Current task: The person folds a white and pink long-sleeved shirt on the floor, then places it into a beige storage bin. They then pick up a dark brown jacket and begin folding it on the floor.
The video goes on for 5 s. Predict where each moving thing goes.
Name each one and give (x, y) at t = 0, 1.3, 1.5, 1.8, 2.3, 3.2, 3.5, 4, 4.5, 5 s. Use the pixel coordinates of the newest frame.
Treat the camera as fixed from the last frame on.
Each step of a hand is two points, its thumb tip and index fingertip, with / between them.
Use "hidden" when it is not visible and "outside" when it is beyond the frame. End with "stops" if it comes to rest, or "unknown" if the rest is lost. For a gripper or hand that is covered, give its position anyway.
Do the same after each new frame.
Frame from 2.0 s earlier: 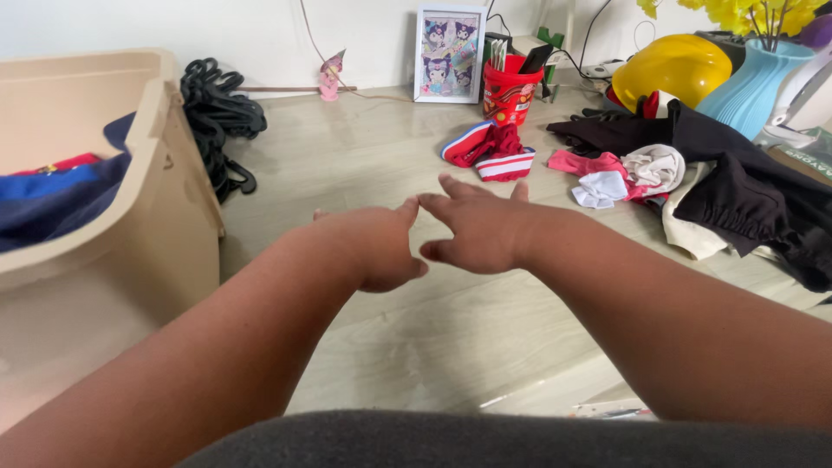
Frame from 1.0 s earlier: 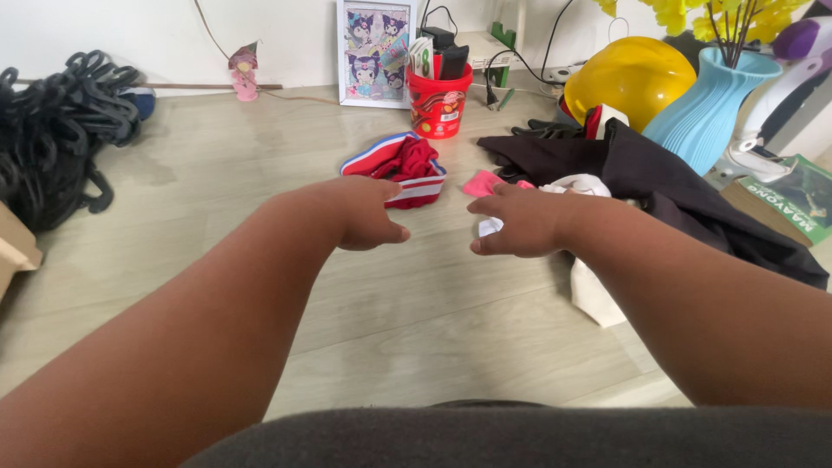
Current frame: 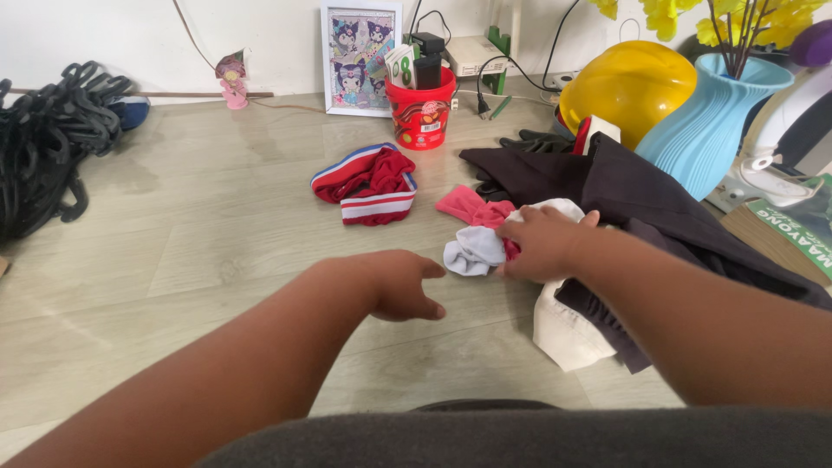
white and pink long-sleeved shirt: (517, 216) (533, 246) (508, 257) (490, 242) (470, 239) (351, 320) (155, 373) outside outside outside
white sock: (473, 251) (473, 251) (473, 251) (473, 251) hidden hidden (242, 429) outside stops
left hand: (439, 317)/(440, 271) (463, 294)/(458, 240) (477, 296)/(454, 229) (458, 238)/(467, 227) (407, 186)/(441, 204) (380, 248)/(382, 220) (263, 215)/(268, 221) (73, 247)/(95, 232) outside/(22, 245) outside
right hand: (499, 279)/(501, 234) (540, 262)/(530, 250) (498, 242)/(495, 229) (503, 237)/(493, 225) (509, 271)/(512, 244) (378, 157)/(371, 180) (266, 234)/(270, 218) (129, 247)/(155, 252) (68, 285)/(97, 281) outside

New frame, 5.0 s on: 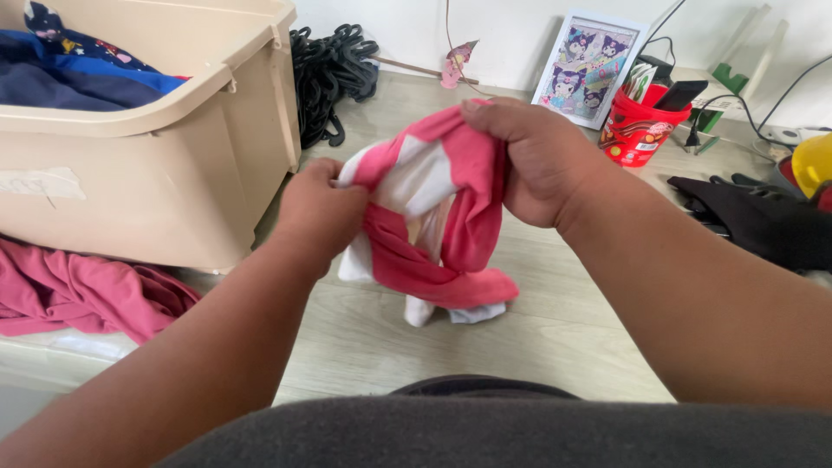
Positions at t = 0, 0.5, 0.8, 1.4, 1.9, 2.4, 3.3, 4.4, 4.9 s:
white and pink long-sleeved shirt: (426, 208) (421, 201) (423, 203) (435, 220) (460, 218) (466, 187) (453, 243) (465, 213) (447, 220)
left hand: (360, 192)/(356, 176) (373, 177)/(357, 163) (333, 193)/(328, 192) (392, 207)/(396, 181) (390, 187)/(397, 160) (397, 157)/(392, 144) (348, 256)/(358, 235) (382, 176)/(387, 206) (358, 177)/(346, 175)
right hand: (472, 106)/(452, 116) (524, 103)/(511, 103) (527, 108)/(520, 110) (524, 169)/(518, 155) (531, 158)/(506, 161) (558, 136)/(559, 121) (510, 202)/(516, 181) (558, 132)/(535, 137) (547, 159)/(531, 159)

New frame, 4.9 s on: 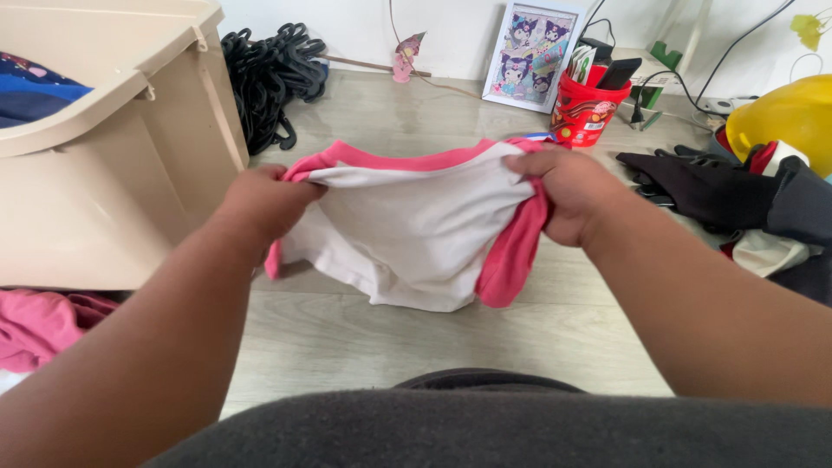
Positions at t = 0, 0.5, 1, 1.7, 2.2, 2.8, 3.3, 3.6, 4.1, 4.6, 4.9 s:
white and pink long-sleeved shirt: (413, 224) (448, 263) (445, 296) (440, 297) (436, 295) (455, 299) (452, 284) (455, 281) (454, 282) (447, 281) (437, 278)
left hand: (319, 185)/(308, 183) (331, 191)/(308, 180) (403, 286)/(389, 245) (398, 347)/(393, 265) (386, 352)/(386, 258) unknown
right hand: (507, 157)/(492, 158) (550, 150)/(534, 161) (486, 289)/(487, 260) (484, 302)/(489, 265) (486, 310)/(491, 264) (497, 306)/(505, 258) (501, 301)/(496, 255) (502, 280)/(492, 259) (502, 272)/(494, 263) (475, 244)/(481, 234) (451, 288)/(449, 252)

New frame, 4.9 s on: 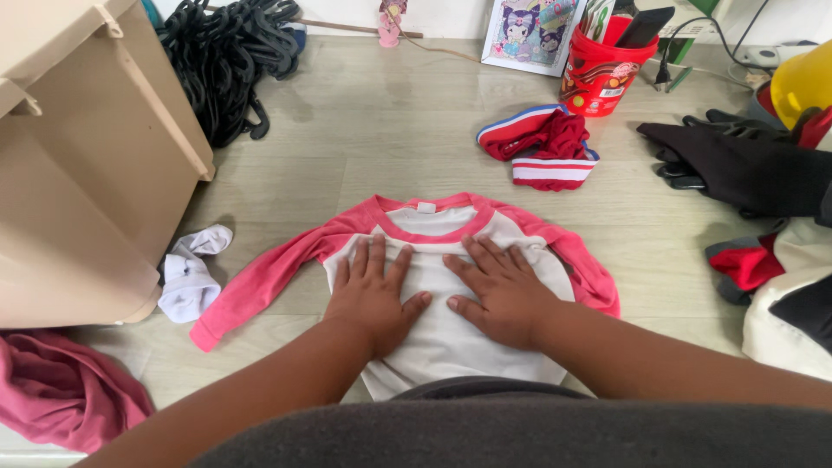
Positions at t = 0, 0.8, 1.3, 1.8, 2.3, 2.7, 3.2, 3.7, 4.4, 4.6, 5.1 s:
white and pink long-sleeved shirt: (435, 289) (448, 288) (444, 288) (454, 284) (454, 281) (443, 281) (409, 284) (427, 269) (446, 274) (447, 280) (445, 280)
left hand: (430, 291)/(407, 241) (437, 288)/(414, 237) (438, 286)/(414, 239) (439, 288)/(411, 236) (411, 270)/(384, 218) (402, 271)/(369, 219) (357, 262)/(307, 221) (362, 290)/(325, 252) (400, 315)/(378, 299) (415, 298)/(415, 260) (401, 290)/(375, 235)
right hand: (452, 301)/(450, 256) (466, 264)/(472, 226) (450, 277)/(453, 233) (480, 257)/(485, 214) (488, 258)/(489, 220) (479, 274)/(478, 235) (456, 307)/(473, 281) (477, 273)/(499, 250) (470, 302)/(485, 244) (467, 334)/(469, 266) (507, 332)/(513, 261)

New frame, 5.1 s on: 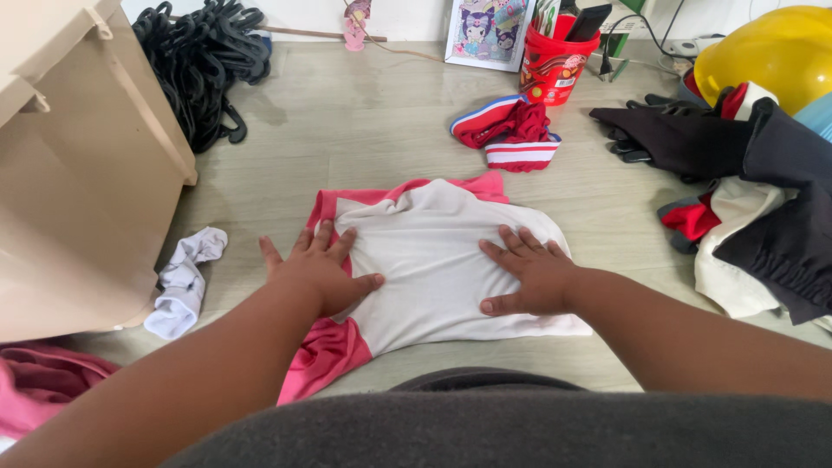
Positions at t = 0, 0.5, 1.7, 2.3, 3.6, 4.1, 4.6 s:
white and pink long-sleeved shirt: (422, 266) (422, 275) (417, 296) (411, 299) (423, 258) (428, 255) (425, 243)
left hand: (382, 277)/(352, 228) (361, 271)/(334, 254) (333, 256)/(327, 247) (322, 235)/(322, 250) (280, 139)/(283, 152) (350, 176)/(329, 165) (388, 233)/(370, 202)
right hand: (484, 309)/(484, 245) (483, 263)/(488, 235) (461, 238)/(470, 235) (453, 227)/(459, 232) (520, 182)/(521, 179) (504, 178)/(515, 164) (457, 221)/(461, 196)

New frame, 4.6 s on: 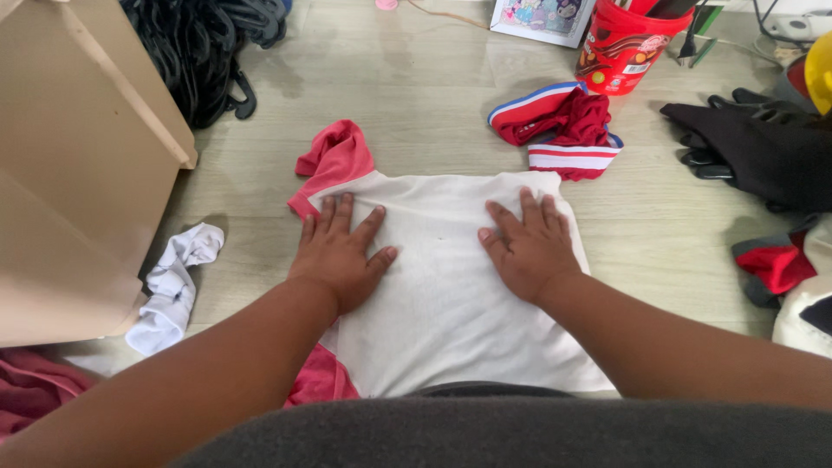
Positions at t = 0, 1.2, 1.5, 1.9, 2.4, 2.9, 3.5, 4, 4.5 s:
white and pink long-sleeved shirt: (435, 279) (442, 245) (442, 245) (442, 245) (442, 245) (446, 237) (442, 234) (438, 229) (440, 227)
left hand: (397, 248)/(381, 206) (421, 242)/(411, 204) (424, 242)/(410, 203) (422, 239)/(410, 200) (418, 236)/(406, 198) (421, 261)/(399, 215) (419, 243)/(398, 202) (414, 238)/(395, 196) (411, 243)/(392, 201)
right hand: (482, 236)/(490, 204) (451, 236)/(460, 193) (494, 221)/(507, 184) (432, 267)/(437, 218) (488, 250)/(502, 205) (487, 244)/(505, 197) (489, 221)/(499, 186) (427, 265)/(437, 214) (470, 253)/(481, 207)

